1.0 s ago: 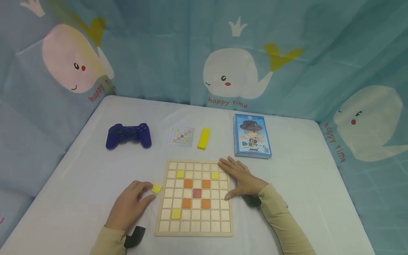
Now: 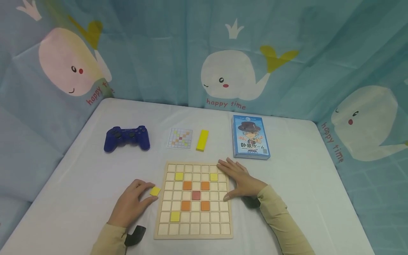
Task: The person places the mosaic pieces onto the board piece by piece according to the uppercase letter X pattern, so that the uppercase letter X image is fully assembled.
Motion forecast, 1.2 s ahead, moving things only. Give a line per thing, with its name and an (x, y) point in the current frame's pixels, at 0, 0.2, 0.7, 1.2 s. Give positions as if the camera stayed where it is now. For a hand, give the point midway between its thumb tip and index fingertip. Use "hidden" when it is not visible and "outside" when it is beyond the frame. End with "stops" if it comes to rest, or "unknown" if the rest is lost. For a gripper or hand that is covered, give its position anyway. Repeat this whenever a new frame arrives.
yellow square mosaic tile: (155, 191) (156, 188) (196, 200) (214, 216)
left hand: (150, 194) (151, 191) (193, 202) (211, 219)

